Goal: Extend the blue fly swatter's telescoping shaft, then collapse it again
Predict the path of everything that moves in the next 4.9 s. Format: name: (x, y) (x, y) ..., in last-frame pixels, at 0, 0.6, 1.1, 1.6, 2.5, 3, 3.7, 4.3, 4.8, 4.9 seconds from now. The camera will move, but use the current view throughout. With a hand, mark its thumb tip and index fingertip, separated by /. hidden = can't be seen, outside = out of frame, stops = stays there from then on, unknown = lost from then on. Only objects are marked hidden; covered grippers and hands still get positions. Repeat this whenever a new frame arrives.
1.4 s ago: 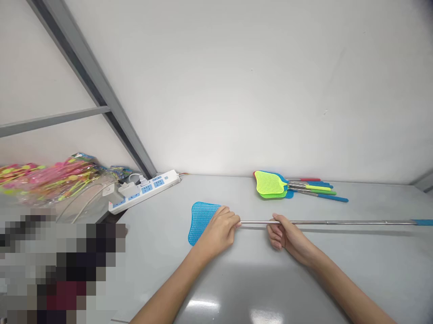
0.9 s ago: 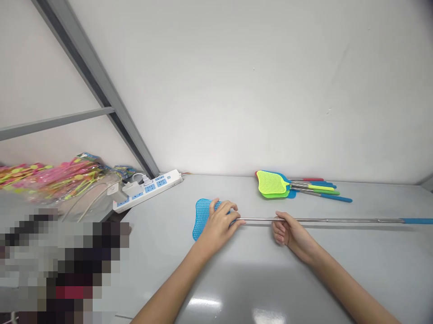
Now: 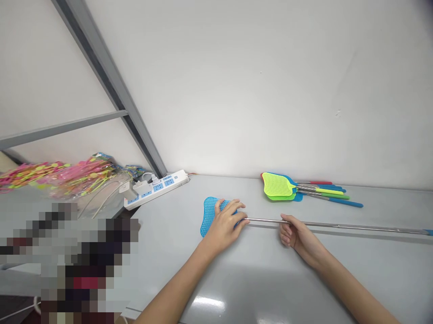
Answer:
blue telescoping fly swatter: (313, 224) (317, 225) (317, 226) (312, 228) (304, 233) (312, 235) (314, 236) (309, 234) stops
left hand: (247, 220)/(248, 222) (247, 220)/(256, 215) (266, 241)/(280, 230) (249, 217)/(261, 223) (252, 219)/(268, 228) (222, 212)/(234, 213) (230, 215)/(244, 218) (231, 220)/(247, 221) (233, 222)/(251, 224) (233, 223)/(252, 225)
right hand: (283, 215)/(294, 234) (284, 215)/(292, 231) (284, 215)/(290, 232) (281, 218)/(287, 236) (278, 221)/(283, 248) (279, 220)/(282, 243) (276, 226)/(287, 250) (277, 228)/(290, 251) (277, 228)/(291, 253) (277, 228)/(291, 255)

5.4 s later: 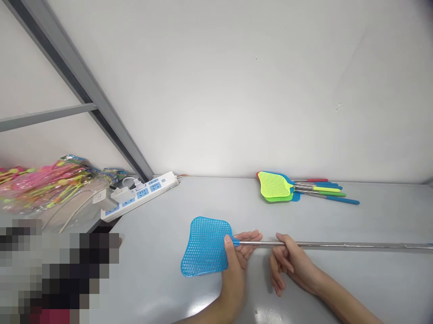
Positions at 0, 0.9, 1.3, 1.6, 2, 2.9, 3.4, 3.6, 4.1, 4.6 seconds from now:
blue telescoping fly swatter: (313, 244) (308, 239) (302, 232) (315, 230) (314, 231) (314, 232) (319, 230) (321, 230) (316, 229) (317, 230)
left hand: (231, 236)/(252, 236) (228, 229)/(247, 227) (217, 221)/(235, 219) (224, 221)/(243, 218) (224, 220)/(241, 215) (217, 218)/(238, 214) (219, 211)/(230, 203) (219, 210)/(230, 203) (225, 217)/(230, 208) (226, 220)/(231, 211)
right hand: (276, 236)/(293, 268) (275, 228)/(285, 260) (285, 221)/(299, 245) (288, 222)/(302, 244) (287, 222)/(301, 245) (287, 220)/(298, 244) (292, 217)/(305, 240) (291, 217)/(305, 241) stops

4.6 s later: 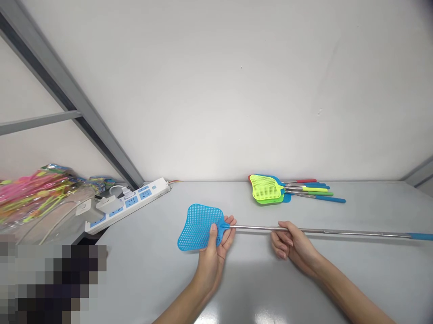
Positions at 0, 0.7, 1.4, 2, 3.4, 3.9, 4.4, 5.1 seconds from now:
blue telescoping fly swatter: (305, 230) (304, 234) (306, 240) (307, 242) (307, 244) (307, 246) (307, 246) (302, 240)
left hand: (217, 226)/(223, 216) (217, 228)/(225, 219) (220, 232)/(230, 223) (221, 234)/(231, 224) (226, 239)/(236, 229) (229, 240)/(238, 229) (230, 241)/(239, 230) (225, 235)/(235, 227)
right hand: (279, 222)/(293, 242) (277, 226)/(290, 247) (274, 231)/(288, 253) (272, 233)/(286, 255) (269, 235)/(280, 260) (268, 235)/(279, 262) (265, 235)/(276, 261) (265, 229)/(277, 250)

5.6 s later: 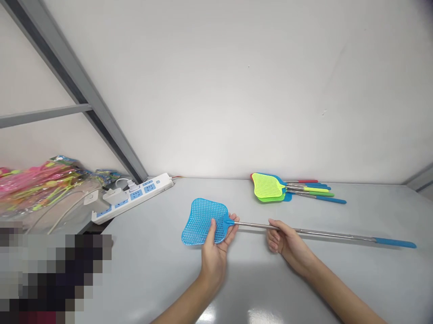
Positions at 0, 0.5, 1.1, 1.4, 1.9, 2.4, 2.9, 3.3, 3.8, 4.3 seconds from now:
blue telescoping fly swatter: (294, 230) (305, 230) (303, 229) (305, 233) (303, 238) (302, 236) stops
left hand: (217, 219)/(227, 214) (227, 219)/(233, 214) (226, 217)/(239, 218) (226, 217)/(240, 218) (221, 218)/(239, 216) stops
right hand: (272, 220)/(281, 239) (274, 219)/(279, 239) (272, 219)/(275, 238) (272, 221)/(273, 241) (269, 223)/(265, 248) (269, 223)/(264, 246) (269, 223)/(264, 245) stops

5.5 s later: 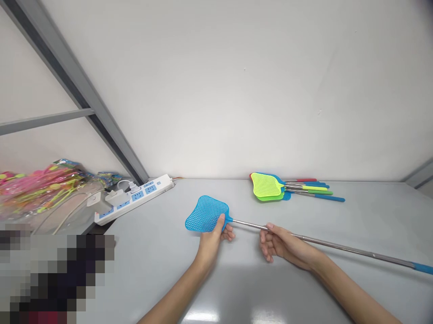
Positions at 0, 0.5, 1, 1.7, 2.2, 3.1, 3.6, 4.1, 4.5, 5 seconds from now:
blue telescoping fly swatter: (304, 238) (306, 241) (307, 244) (307, 244) (296, 229) (288, 219) (288, 220) (288, 219) (286, 219) (284, 220)
left hand: (226, 216)/(227, 222) (229, 219)/(230, 224) (234, 224)/(238, 232) (236, 227)/(244, 234) (231, 223)/(240, 220) (225, 217)/(219, 200) (229, 221)/(223, 200) (228, 222)/(224, 200) (232, 226)/(231, 207) (230, 221)/(233, 210)
right hand: (270, 223)/(265, 244) (268, 226)/(265, 250) (266, 228)/(265, 256) (266, 228)/(262, 258) (268, 219)/(279, 238) (288, 209)/(293, 224) (286, 211)/(297, 229) stops

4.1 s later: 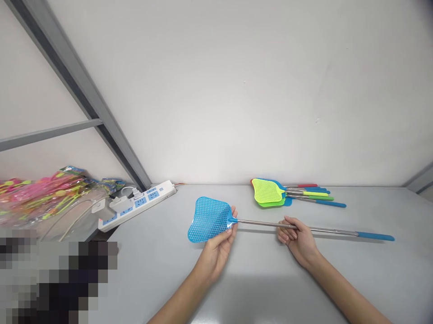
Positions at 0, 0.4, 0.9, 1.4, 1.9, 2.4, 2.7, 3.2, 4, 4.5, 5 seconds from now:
blue telescoping fly swatter: (289, 226) (286, 225) (285, 226) (279, 229) (270, 232) (267, 231) (268, 232) (267, 233) (261, 239) stops
left hand: (230, 229)/(225, 207) (234, 233)/(232, 213) (231, 227)/(235, 216) (228, 225)/(232, 219) (226, 225)/(233, 220) (228, 227)/(234, 220) (229, 227)/(234, 221) (217, 224)/(234, 220) (215, 226)/(231, 227) (216, 223)/(221, 230) (216, 223)/(219, 231)
right hand: (285, 218)/(300, 237) (285, 217)/(299, 236) (284, 217)/(297, 237) (276, 221)/(287, 241) (271, 224)/(277, 243) (271, 225)/(277, 243) (271, 225)/(277, 245) (269, 225)/(284, 246) (266, 233)/(283, 252) stops

